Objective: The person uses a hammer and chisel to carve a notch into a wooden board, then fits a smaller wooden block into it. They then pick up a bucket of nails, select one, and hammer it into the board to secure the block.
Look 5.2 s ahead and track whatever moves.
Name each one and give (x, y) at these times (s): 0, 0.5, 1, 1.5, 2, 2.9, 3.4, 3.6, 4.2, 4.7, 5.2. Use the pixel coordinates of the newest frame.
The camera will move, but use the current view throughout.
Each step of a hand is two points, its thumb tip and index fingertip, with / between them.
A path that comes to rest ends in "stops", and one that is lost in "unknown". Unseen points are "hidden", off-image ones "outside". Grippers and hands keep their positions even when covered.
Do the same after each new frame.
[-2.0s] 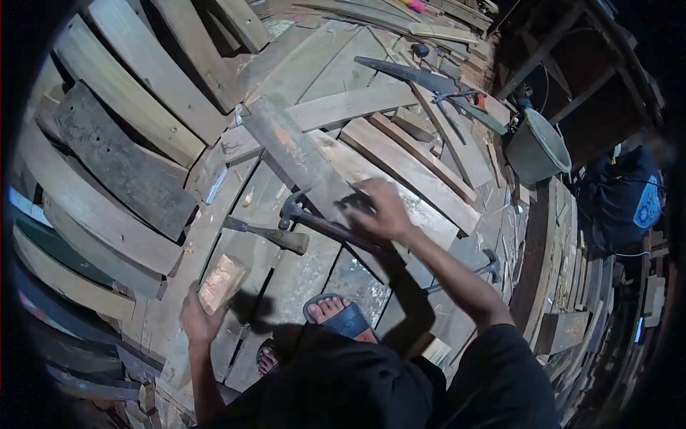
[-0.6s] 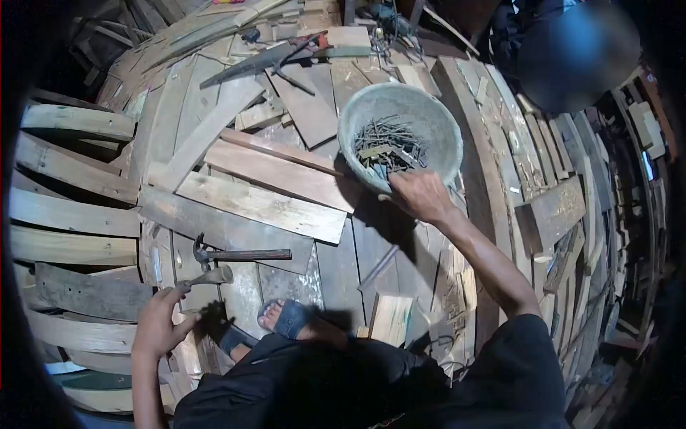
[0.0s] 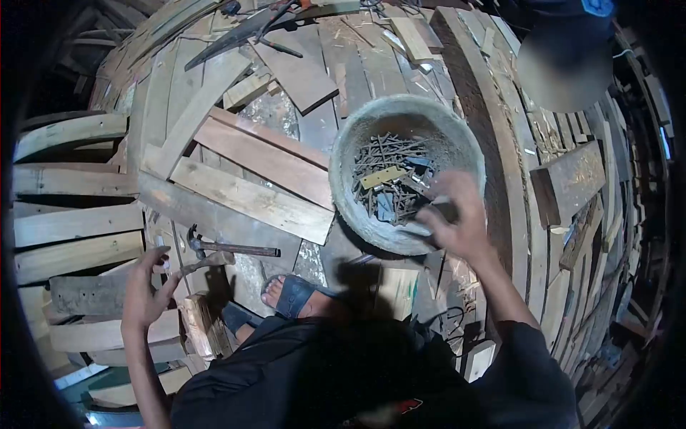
grey bucket of nails: (406, 174) (415, 170) (382, 192) (228, 305) (181, 414) (203, 357) (220, 343) (233, 336) (223, 343) stops
left hand: (178, 279)/(167, 253) (249, 282)/(243, 254) (309, 219)/(313, 195) (154, 361)/(158, 330) outside/(178, 423) (184, 407)/(175, 388) (193, 393)/(192, 379) (209, 389)/(207, 377) (208, 393)/(186, 383) (182, 372)/(168, 364) (190, 373)/(164, 361)
right hand: (423, 216)/(436, 194) (466, 151)/(471, 147) (462, 173)/(479, 161) (474, 274)/(402, 136) (102, 349)/(124, 339) (119, 324)/(145, 312) (150, 311)/(177, 295) (176, 323)/(184, 292) (207, 339)/(209, 335) (192, 347)/(193, 336) (209, 341)/(206, 326)

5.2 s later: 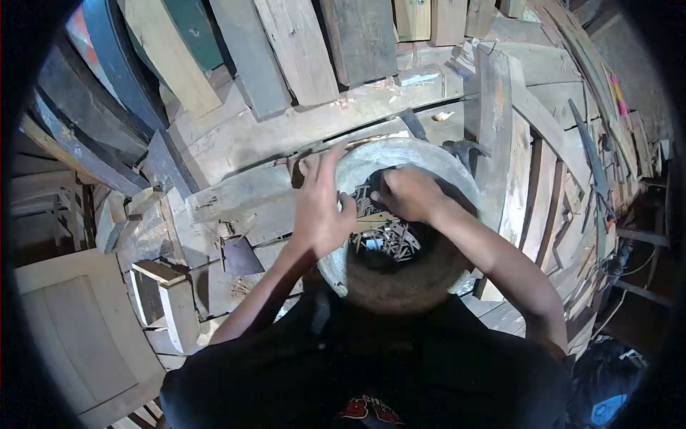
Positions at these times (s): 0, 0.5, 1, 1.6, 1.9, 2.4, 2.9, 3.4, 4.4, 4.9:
grey bucket of nails: (399, 225) (399, 225) (399, 225) (399, 225) (400, 224) (393, 223) (447, 208) (553, 209) stops
claw hammer with dark handle: (463, 152) (463, 152) (463, 152) (463, 152) (463, 152) (463, 152) (463, 152) (463, 152) (463, 152) (469, 179)
long steel nail: hidden hidden (390, 180) (378, 182) (341, 181) hidden hidden hidden (307, 164) (315, 162)
left hand: (341, 195)/(340, 140) (373, 202)/(350, 148) (379, 207)/(369, 172) (359, 204)/(361, 193) (331, 191)/(330, 183) (326, 215)/(321, 224) (357, 239)/(368, 195) (492, 198)/(476, 214) (296, 150)/(296, 144) (315, 163)/(315, 152)
right hand: (375, 199)/(389, 188) (377, 205)/(375, 188) (396, 166)/(406, 140) (420, 182)/(438, 152) (463, 180)/(480, 161) (465, 197)/(463, 193) (551, 177)/(542, 184) (598, 200)/(599, 199) (445, 216)/(458, 192) (467, 210)/(486, 191)

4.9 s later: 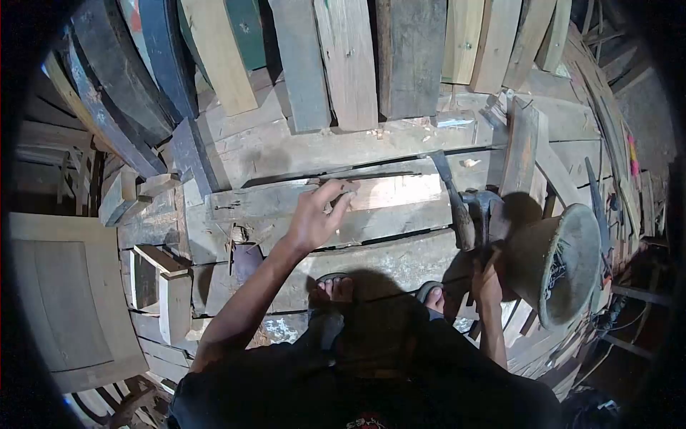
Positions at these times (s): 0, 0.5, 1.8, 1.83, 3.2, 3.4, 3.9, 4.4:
claw hammer with dark handle: (482, 231) (485, 231) (430, 198) (433, 198) (452, 192) (410, 215) (410, 217) (410, 211)
right hand: (475, 260)/(495, 244) (488, 250)/(479, 268) (451, 253)/(450, 251) (453, 252)/(452, 250) (457, 250)/(457, 246) (440, 253)/(443, 251) stops

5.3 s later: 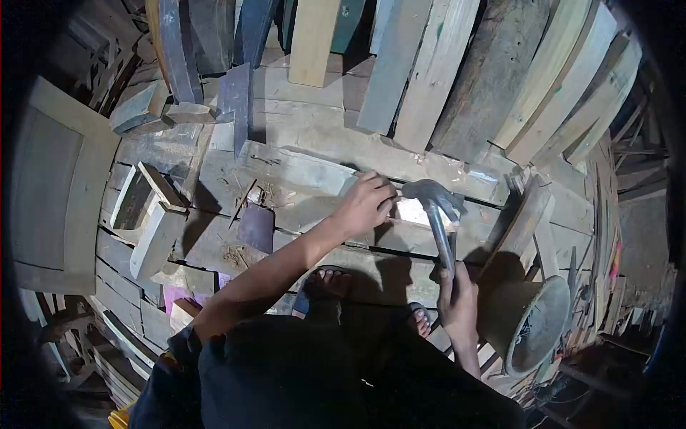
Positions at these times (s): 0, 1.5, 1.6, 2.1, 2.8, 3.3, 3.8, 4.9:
claw hammer with dark handle: (441, 234) (454, 232) (470, 226) (448, 232) (542, 235) (549, 239) (553, 240) (557, 263)
left hand: (389, 200)/(391, 192) (374, 213)/(375, 183) (375, 215)/(375, 184) stops
right hand: (453, 271)/(452, 272) (458, 267)/(455, 281) (467, 270)/(461, 283) (455, 267)/(451, 276) (500, 278)/(491, 268) (500, 279)/(487, 271) (504, 274)/(489, 272) (496, 284)/(479, 278)

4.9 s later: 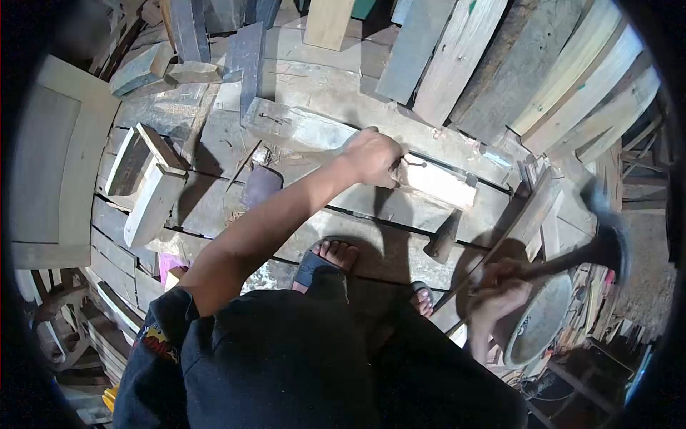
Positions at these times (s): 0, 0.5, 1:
claw hammer with dark handle: (573, 258) (586, 275) (601, 270)
right hand: (513, 272)/(494, 263) (529, 281)/(517, 266) (530, 271)/(512, 263)

